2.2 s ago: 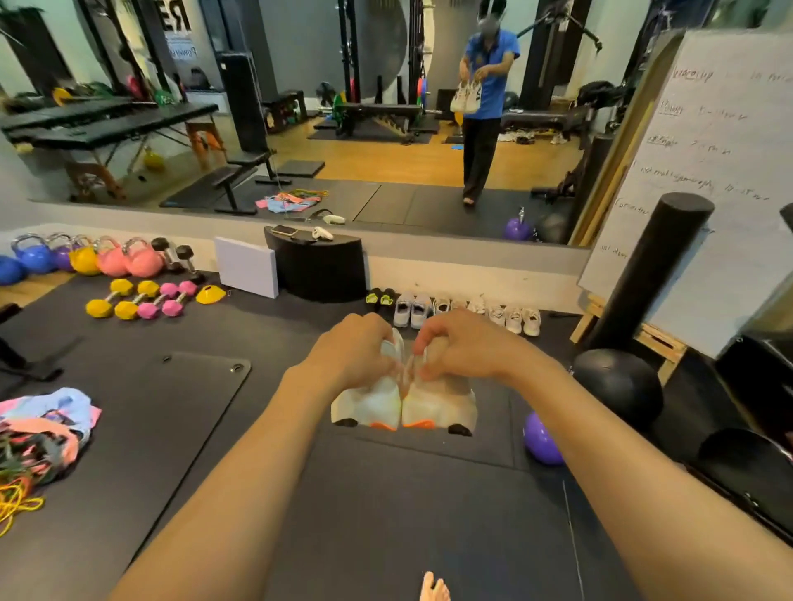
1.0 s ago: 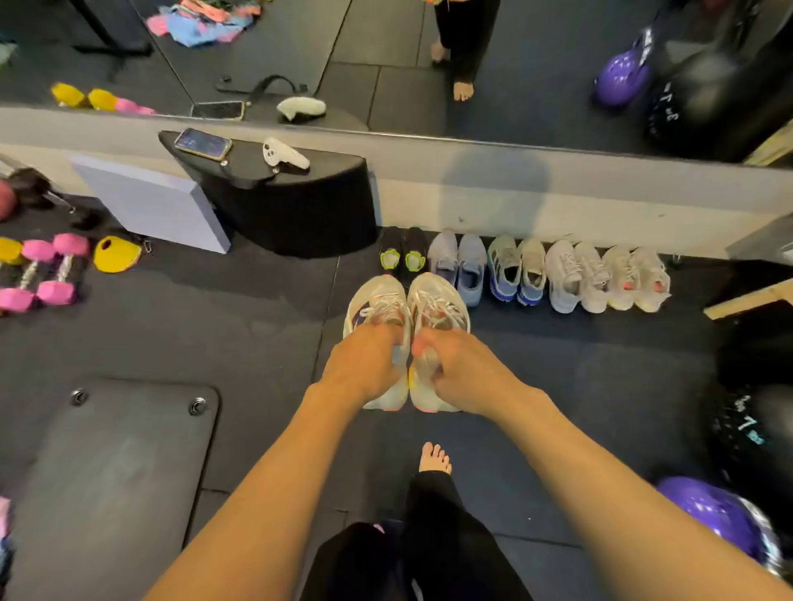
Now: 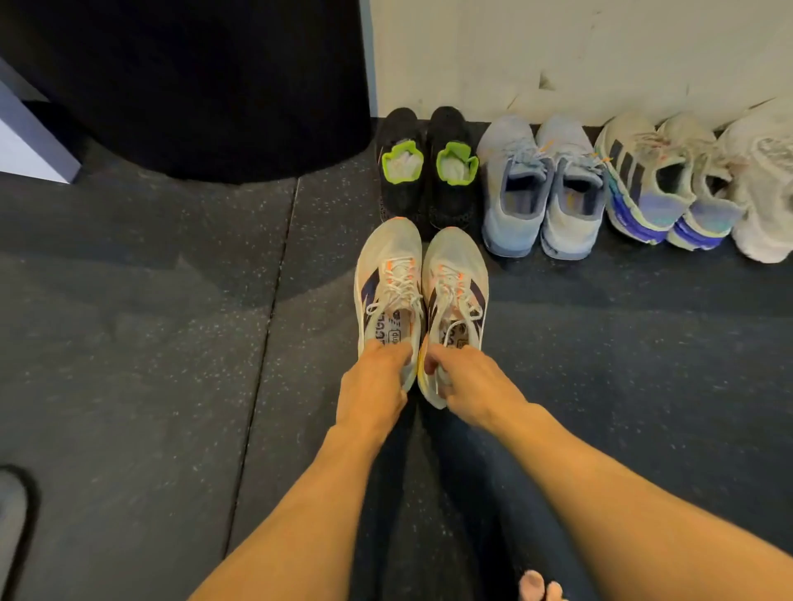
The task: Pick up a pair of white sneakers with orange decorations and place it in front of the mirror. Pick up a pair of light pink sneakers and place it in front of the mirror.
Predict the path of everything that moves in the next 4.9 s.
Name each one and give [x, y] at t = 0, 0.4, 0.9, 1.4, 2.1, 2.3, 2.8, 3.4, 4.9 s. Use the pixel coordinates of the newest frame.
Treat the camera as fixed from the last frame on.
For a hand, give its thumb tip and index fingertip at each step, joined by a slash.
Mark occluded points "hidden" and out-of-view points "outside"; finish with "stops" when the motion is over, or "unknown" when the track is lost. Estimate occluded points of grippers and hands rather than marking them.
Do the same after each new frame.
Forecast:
white sneaker with orange accents: [389, 295] [387, 302] outside outside hidden hidden hidden hidden hidden
white sneaker with orange accents: [454, 304] [455, 306] [564, 257] [564, 257] hidden hidden hidden hidden hidden
left hand: [394, 378]/[404, 362] [400, 395]/[400, 368] outside unknown

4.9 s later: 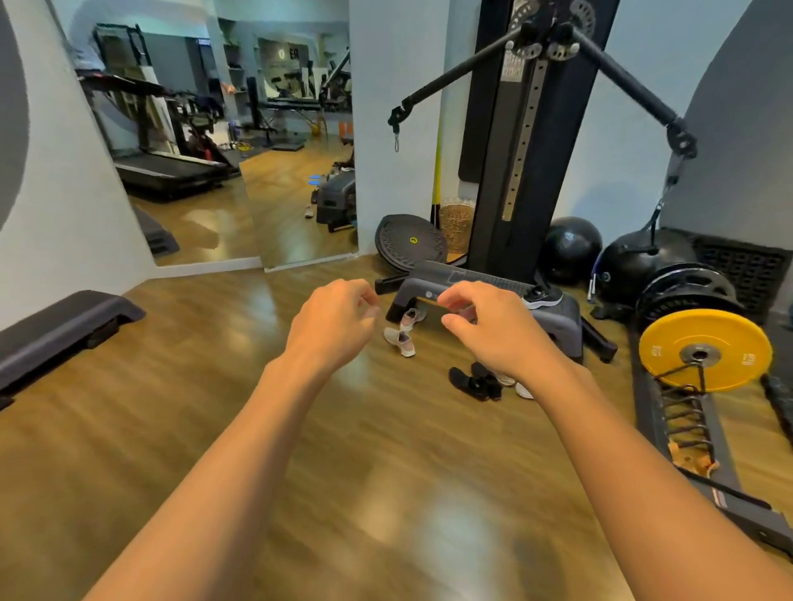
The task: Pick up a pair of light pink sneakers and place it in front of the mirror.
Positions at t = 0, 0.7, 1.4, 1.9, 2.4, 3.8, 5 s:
light pink sneaker: [409, 321] [409, 321] [409, 321] [409, 321] [410, 317] [394, 335] [408, 328]
light pink sneaker: [399, 341] [399, 341] [399, 341] [399, 341] [396, 339] [422, 338] [422, 323]
left hand: [375, 301]/[377, 298] [375, 213]/[377, 214] [396, 218]/[398, 220] [398, 280]/[400, 281] [403, 313]/[404, 313] [383, 329]/[385, 328] [411, 312]/[410, 309]
right hand: [443, 315]/[434, 299] [410, 223]/[407, 219] [401, 224]/[400, 225] [402, 287]/[402, 287] [394, 341]/[402, 329] [422, 341]/[419, 342] [414, 313]/[419, 313]

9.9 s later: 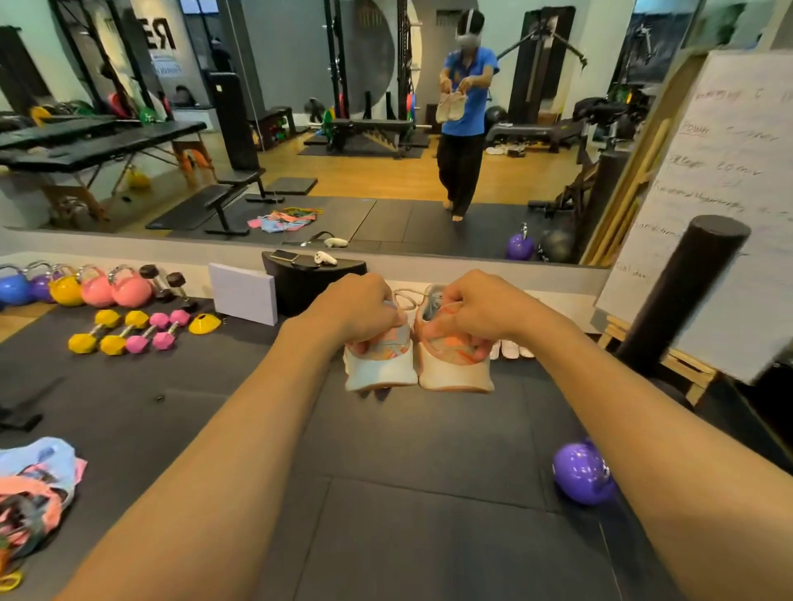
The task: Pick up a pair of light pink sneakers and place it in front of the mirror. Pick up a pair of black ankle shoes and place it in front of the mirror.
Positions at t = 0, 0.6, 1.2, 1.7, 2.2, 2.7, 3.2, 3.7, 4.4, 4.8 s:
light pink sneaker: [379, 351] [354, 250] [397, 282] [407, 338] [406, 361] [405, 361] [407, 324] [407, 324] hidden hidden
light pink sneaker: [452, 349] [387, 247] [418, 279] [422, 337] [421, 361] [420, 361] [422, 321] [422, 321] hidden hidden
left hand: [400, 308]/[387, 314] [374, 244]/[366, 240] [402, 285]/[400, 283] [411, 348]/[409, 345] [406, 374]/[407, 368] [404, 377]/[405, 371] [430, 280]/[430, 276] [481, 162]/[484, 160] outside unknown
right hand: [418, 327]/[447, 321] [386, 252]/[393, 246] [417, 283]/[418, 281] [419, 342]/[422, 341] [421, 371]/[420, 369] [422, 370]/[423, 368] [442, 270]/[440, 268] [482, 160]/[480, 161] outside unknown

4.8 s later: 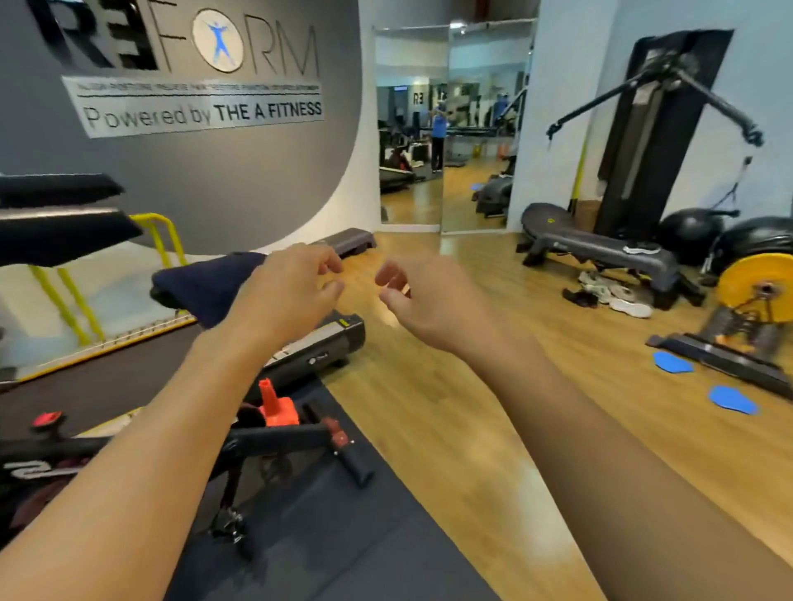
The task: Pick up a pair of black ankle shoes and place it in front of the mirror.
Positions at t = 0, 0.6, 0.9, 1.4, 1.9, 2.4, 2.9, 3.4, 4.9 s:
left hand: [348, 275]/[350, 263] [542, 215]/[543, 211] [553, 198]/[554, 196] [569, 183]/[571, 183] [580, 178]/[583, 178] [577, 176]/[580, 176] [595, 178]/[597, 178] [602, 214]/[604, 214] [572, 296]/[561, 287]
right hand: [387, 283]/[379, 278] [558, 224]/[557, 224] [580, 218]/[581, 219] [592, 198]/[591, 200] [607, 181]/[606, 182] [607, 173]/[606, 175] [614, 180]/[612, 181] [612, 212]/[610, 213] [578, 298]/[584, 293]

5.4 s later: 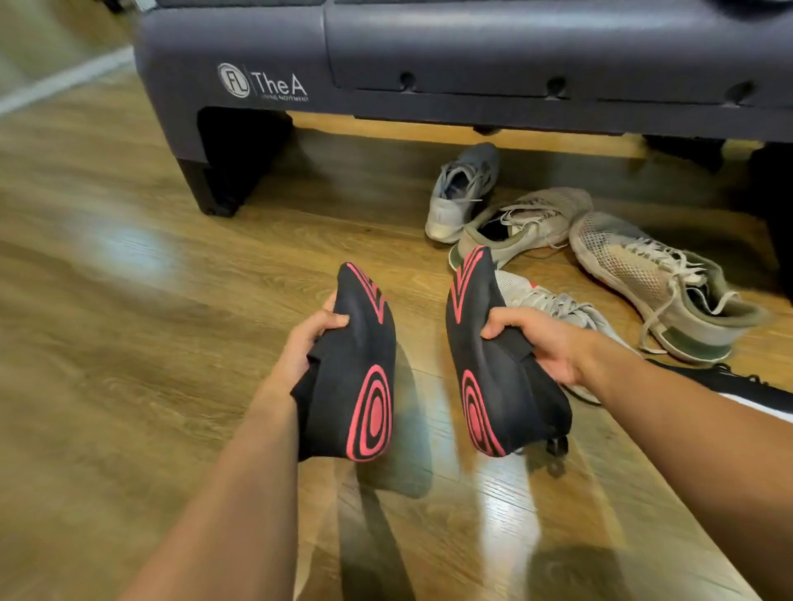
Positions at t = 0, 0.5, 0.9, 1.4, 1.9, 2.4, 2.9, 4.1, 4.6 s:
black ankle shoe with pink sole: [352, 366] [402, 341] [400, 344] [477, 437] hidden hidden hidden hidden hidden
black ankle shoe with pink sole: [499, 359] [454, 352] [449, 354] [648, 443] hidden hidden hidden hidden hidden
left hand: [357, 319]/[371, 295] [424, 388]/[405, 354] [402, 396]/[411, 371] [509, 361]/[519, 333] unknown
right hand: [470, 340]/[459, 340] [424, 383]/[448, 362] [447, 406]/[452, 397] [586, 319]/[658, 320] unknown

